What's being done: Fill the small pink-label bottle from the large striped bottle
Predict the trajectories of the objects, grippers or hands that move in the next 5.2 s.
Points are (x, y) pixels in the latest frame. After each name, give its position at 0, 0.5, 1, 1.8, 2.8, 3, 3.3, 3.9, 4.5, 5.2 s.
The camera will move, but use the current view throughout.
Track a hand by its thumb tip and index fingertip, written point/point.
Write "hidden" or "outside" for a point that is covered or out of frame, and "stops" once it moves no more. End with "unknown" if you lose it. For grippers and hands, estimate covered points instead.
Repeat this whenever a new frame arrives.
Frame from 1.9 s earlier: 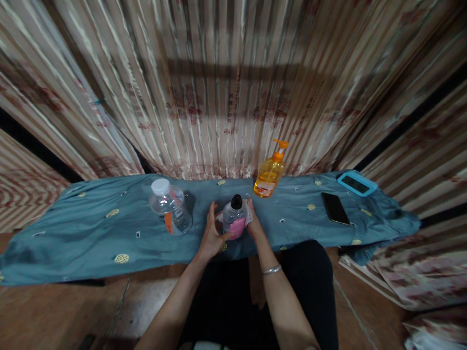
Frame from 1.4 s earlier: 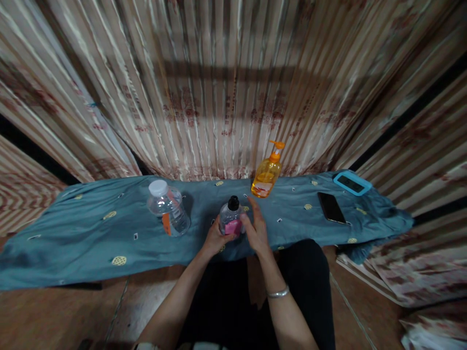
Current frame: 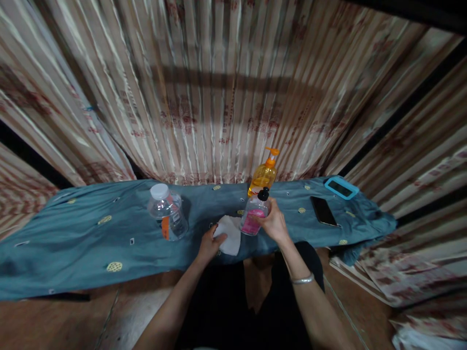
small pink-label bottle: (255, 215) (262, 206) (262, 209) (254, 213) (255, 215) (253, 214) (253, 213) (262, 198) stops
white tissue: (228, 234) (229, 235) (228, 235) (248, 202) (246, 195) (245, 211) (241, 220) (231, 228) stops
left hand: (231, 235)/(224, 229) (223, 234)/(221, 230) (220, 232)/(220, 231) (247, 195)/(253, 189) (253, 213)/(264, 206) (241, 207)/(247, 199) (237, 211)/(241, 208) (223, 221)/(224, 221) (223, 223)/(222, 221) (221, 239)/(223, 223)
right hand: (254, 205)/(257, 200) (263, 198)/(267, 192) (258, 208)/(260, 205) (244, 215)/(246, 211) (243, 217)/(246, 212) (244, 217)/(246, 212) (246, 217)/(247, 213) (256, 199)/(257, 195) (264, 196)/(266, 194) (230, 221)/(225, 221)

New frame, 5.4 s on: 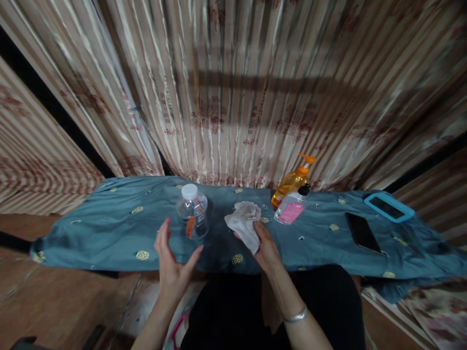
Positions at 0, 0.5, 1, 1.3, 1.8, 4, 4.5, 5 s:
white tissue: (245, 225) (215, 202) (232, 216) (253, 212) hidden (240, 204) (232, 223) (228, 226)
large clear bottle with white cap: (193, 213) (211, 213) (245, 262) (237, 221) (244, 239) (227, 219) (216, 223) (208, 229)
left hand: (201, 243)/(170, 220) (222, 224)/(203, 202) (254, 278)/(253, 246) (242, 237)/(225, 208) (251, 239)/(240, 226) (238, 233)/(217, 206) (224, 235)/(209, 214) (220, 241)/(202, 223)
right hand: (250, 219)/(242, 217) (208, 210)/(215, 193) (235, 206)/(233, 206) (237, 218)/(244, 205) unknown

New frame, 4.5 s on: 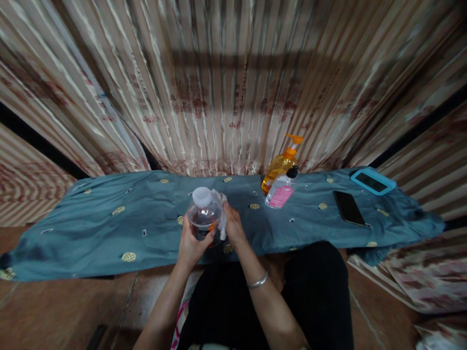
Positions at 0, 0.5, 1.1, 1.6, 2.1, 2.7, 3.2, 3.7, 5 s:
white tissue: (221, 214) (217, 218) (212, 222) (223, 219) (248, 186) (197, 192) (227, 213) (269, 217) (248, 187)
large clear bottle with white cap: (204, 216) (195, 223) (188, 225) (166, 215) (156, 208) (148, 202) (146, 199) (146, 196) (148, 201)
left hand: (213, 228)/(196, 208) (208, 233)/(188, 218) (207, 232)/(188, 220) (175, 217)/(165, 215) unknown

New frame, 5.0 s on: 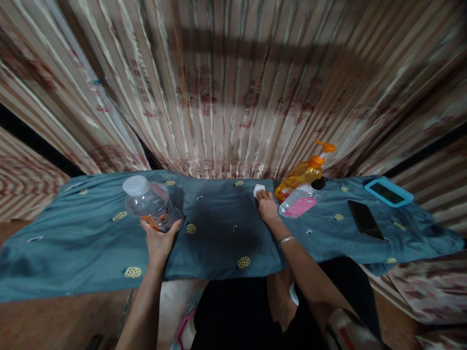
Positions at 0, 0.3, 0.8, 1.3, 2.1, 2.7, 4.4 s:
white tissue: (259, 192) (236, 183) (193, 193) (263, 200) (206, 247) (249, 230) (233, 229)
large clear bottle with white cap: (152, 205) (153, 206) (153, 205) (153, 202) (152, 201) (155, 201) (186, 205)
smartphone: (366, 220) (366, 220) (366, 220) (366, 220) (366, 220) (366, 220) (381, 283)
left hand: (179, 220)/(147, 213) (180, 221)/(148, 214) (180, 220)/(147, 213) (180, 219)/(143, 209) (179, 217)/(143, 207) (184, 215)/(157, 206) unknown
right hand: (248, 201)/(251, 194) (221, 192)/(225, 184) (190, 214)/(190, 203) (254, 217)/(257, 207) (209, 276)/(205, 262) (248, 230)/(250, 219) (409, 301)/(369, 279)

